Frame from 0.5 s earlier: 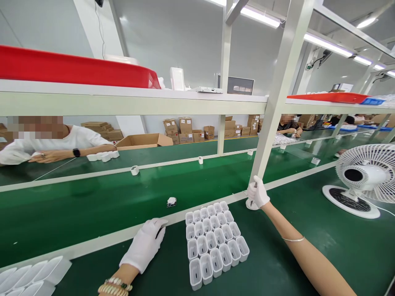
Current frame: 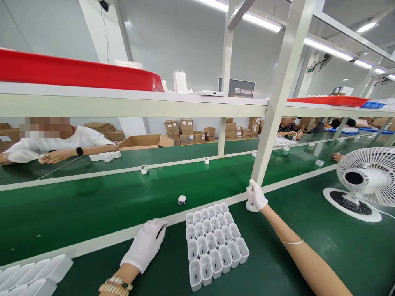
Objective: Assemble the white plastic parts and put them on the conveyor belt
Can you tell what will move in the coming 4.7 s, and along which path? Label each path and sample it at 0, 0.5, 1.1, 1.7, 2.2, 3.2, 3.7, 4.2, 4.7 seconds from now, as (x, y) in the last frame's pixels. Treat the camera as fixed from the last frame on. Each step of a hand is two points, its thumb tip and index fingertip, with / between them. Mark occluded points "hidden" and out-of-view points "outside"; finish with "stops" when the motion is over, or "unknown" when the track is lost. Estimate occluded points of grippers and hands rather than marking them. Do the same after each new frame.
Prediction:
white plastic shell: (189, 219) (189, 219) (189, 219) (176, 221) (175, 224) (177, 230) (177, 232) stops
white insert with circuit board: (182, 200) (182, 200) (182, 200) (182, 200) (176, 202) (130, 238) (140, 236) (148, 235) (145, 236)
left hand: (163, 227)/(167, 224) (180, 234)/(184, 224) (181, 232)/(190, 220) (179, 223)/(177, 232) (176, 228)/(177, 214) (179, 234)/(179, 219) (178, 234)/(180, 220) stops
right hand: (250, 176)/(256, 191) (250, 177)/(250, 181) unknown

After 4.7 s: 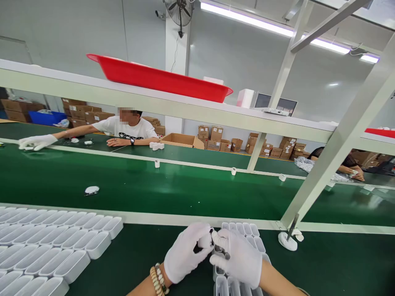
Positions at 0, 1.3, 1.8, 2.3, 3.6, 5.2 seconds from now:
white plastic shell: (205, 241) (216, 258) (224, 248) (267, 215) (354, 229) (354, 229)
white plastic shell: (219, 271) (219, 271) (219, 271) (219, 271) (219, 271) (248, 260)
left hand: (206, 242)/(211, 229) (216, 260)/(218, 237) (212, 248)/(212, 228) (202, 240)/(210, 225) (202, 242)/(209, 229) (212, 252)/(216, 250)

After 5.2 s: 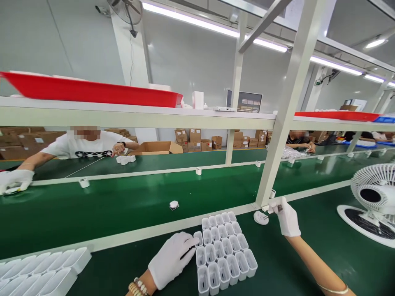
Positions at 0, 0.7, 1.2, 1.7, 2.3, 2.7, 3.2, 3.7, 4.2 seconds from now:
white plastic shell: (198, 238) (180, 237) (177, 227) (179, 229) (181, 230) stops
white insert with circuit board: (174, 205) (182, 204) (187, 203) (193, 223) (192, 226) stops
left hand: (194, 246)/(198, 244) (188, 240)/(192, 236) (185, 231)/(187, 214) (183, 233)/(184, 216) (184, 235)/(187, 219) stops

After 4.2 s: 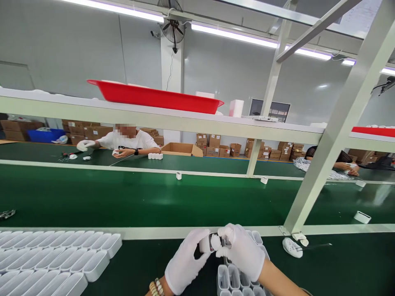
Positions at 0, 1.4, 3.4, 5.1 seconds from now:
white plastic shell: (206, 243) (237, 259) (340, 227) (340, 227)
white insert with circuit board: (215, 243) (213, 251) hidden hidden
thin metal strip tool with white round base: (293, 247) (293, 247) hidden (302, 257)
left hand: (204, 249)/(210, 233) (208, 259)/(207, 235) (203, 250)/(207, 235) (204, 254)/(207, 242)
right hand: (219, 255)/(219, 244) (216, 266)/(207, 252) unknown

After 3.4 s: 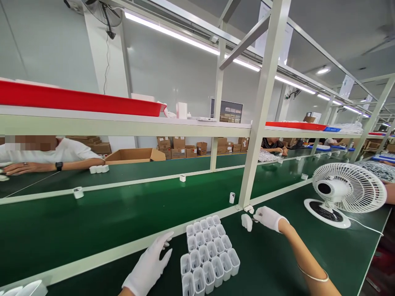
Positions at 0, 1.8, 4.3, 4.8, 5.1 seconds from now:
white plastic shell: (192, 243) (192, 243) (186, 245) (174, 246) (175, 245)
white insert with circuit board: outside outside outside (143, 222) (144, 222)
left hand: (167, 248)/(171, 234) (167, 251)/(171, 240) (180, 251)/(183, 256) (178, 250)/(177, 247) (178, 253)/(180, 245)

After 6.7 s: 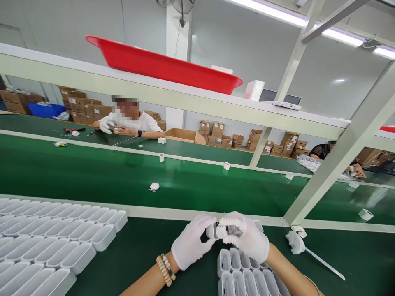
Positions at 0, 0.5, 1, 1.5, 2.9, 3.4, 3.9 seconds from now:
white plastic shell: (212, 232) (211, 231) (214, 234) (225, 236) (252, 208) (257, 207) (262, 205)
white plastic shell: (225, 261) (225, 261) (225, 261) (225, 261) (205, 234) (208, 230) (208, 227)
white insert with circuit board: (222, 232) (219, 230) (218, 234) (222, 235) (249, 206) hidden hidden
white insert with circuit board: (154, 187) (154, 187) (154, 187) (154, 187) (154, 187) (154, 187) (214, 201)
left hand: (211, 235)/(217, 221) (209, 235)/(216, 222) (211, 239)/(217, 225) (215, 245)/(216, 220) (206, 243)/(209, 225) (209, 244)/(214, 222) (208, 237)/(211, 220)
right hand: (224, 238)/(219, 232) (223, 237)/(223, 238) (219, 250)/(214, 231) (223, 244)/(222, 245) (249, 207)/(247, 199) unknown

